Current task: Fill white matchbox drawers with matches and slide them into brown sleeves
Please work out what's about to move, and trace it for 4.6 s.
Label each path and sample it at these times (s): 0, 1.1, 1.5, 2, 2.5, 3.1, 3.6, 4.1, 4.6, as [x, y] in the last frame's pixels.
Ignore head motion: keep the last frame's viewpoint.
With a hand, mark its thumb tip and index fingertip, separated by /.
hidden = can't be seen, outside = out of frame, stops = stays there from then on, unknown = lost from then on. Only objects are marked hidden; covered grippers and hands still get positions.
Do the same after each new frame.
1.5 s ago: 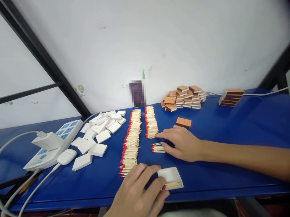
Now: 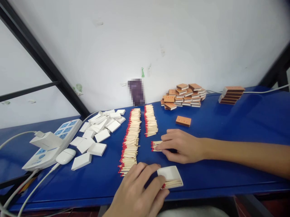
white matchbox drawer: [171, 177] [171, 177] [171, 177] [171, 177] [170, 178] [170, 178] [170, 177] [165, 171] [161, 171]
small bunch of red-tipped matches: [158, 146] [157, 147] [158, 147] [158, 147] [158, 146] [157, 147] [163, 147] [162, 147] [158, 169]
left hand: [164, 186]/[165, 180] [163, 185]/[165, 180] [163, 187]/[165, 181] [164, 186]/[165, 180] [164, 185]/[163, 182] [163, 187]/[163, 185] [162, 186]/[164, 181] [155, 178]/[160, 165] [153, 176]/[155, 160]
right hand: [164, 151]/[156, 153] [163, 149]/[157, 150] [163, 147]/[156, 148] [164, 147]/[157, 148] [160, 149]/[159, 145] [161, 145]/[170, 148] [168, 148]/[172, 147] [168, 148]/[173, 147] [168, 168]/[171, 165]

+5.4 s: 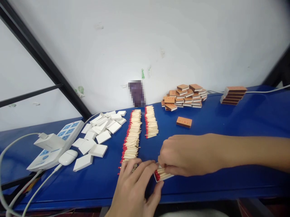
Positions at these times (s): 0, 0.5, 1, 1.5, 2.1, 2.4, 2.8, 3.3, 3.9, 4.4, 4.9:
left hand: [155, 179]/[160, 166] [155, 179]/[161, 170] [156, 179]/[161, 170] [156, 178]/[161, 170] [156, 179]/[161, 170] [157, 179]/[161, 170] [156, 179]/[162, 170] [156, 178]/[162, 171] [156, 179]/[162, 174] [154, 180]/[158, 174] [155, 182]/[158, 175]
right hand: [168, 169]/[179, 172] [167, 174]/[176, 176] [166, 174]/[172, 176] [168, 171]/[173, 176] [167, 168]/[174, 171] [167, 170]/[176, 173] [166, 171]/[179, 172] [168, 171]/[176, 175] [166, 169]/[176, 171] [156, 141]/[148, 135] [156, 141]/[148, 138]

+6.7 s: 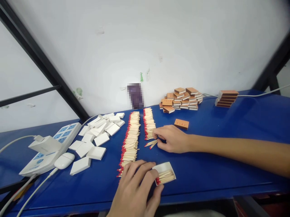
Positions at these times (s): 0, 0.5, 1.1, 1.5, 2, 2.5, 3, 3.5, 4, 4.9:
right hand: [159, 141]/[158, 141] [159, 144]/[161, 145] [156, 145]/[157, 147] [155, 143]/[154, 145] [155, 145]/[153, 147] [158, 146]/[153, 148] [157, 147]/[151, 148] [157, 148]/[151, 150] [157, 148]/[150, 150] [155, 146]/[156, 149]

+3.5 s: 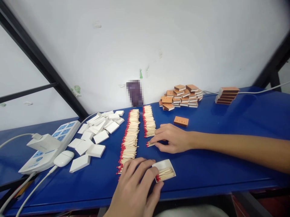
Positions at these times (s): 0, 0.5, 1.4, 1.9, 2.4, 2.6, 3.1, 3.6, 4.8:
right hand: [157, 145]/[150, 147] [156, 145]/[150, 147] [155, 143]/[155, 146] [156, 144]/[156, 147] [157, 146]/[158, 147] [157, 143]/[159, 147] [158, 145]/[158, 147] [158, 146]/[159, 150] [157, 145]/[155, 148]

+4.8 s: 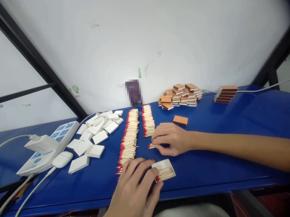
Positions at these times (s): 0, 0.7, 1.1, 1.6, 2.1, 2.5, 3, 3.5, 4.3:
right hand: [156, 145]/[154, 148] [154, 141]/[151, 143] [154, 139]/[151, 141] [154, 139]/[153, 143] [155, 139]/[153, 143] [155, 138]/[154, 141] [154, 140]/[151, 143] [154, 141]/[149, 143] [155, 142]/[151, 145]

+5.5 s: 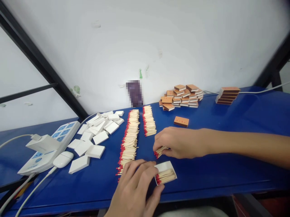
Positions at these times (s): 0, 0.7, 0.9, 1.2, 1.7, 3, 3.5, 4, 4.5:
small bunch of red-tipped matches: [160, 151] [163, 151] [165, 152] [166, 153] [165, 152] [160, 170] [161, 170] [163, 171] hidden
right hand: [165, 151]/[162, 158] [166, 150]/[162, 157] [167, 151]/[164, 158] [171, 152]/[166, 158] [172, 153]/[167, 159] [166, 171]/[170, 177] [167, 170]/[171, 177] [163, 167]/[167, 176] [172, 163]/[159, 171]

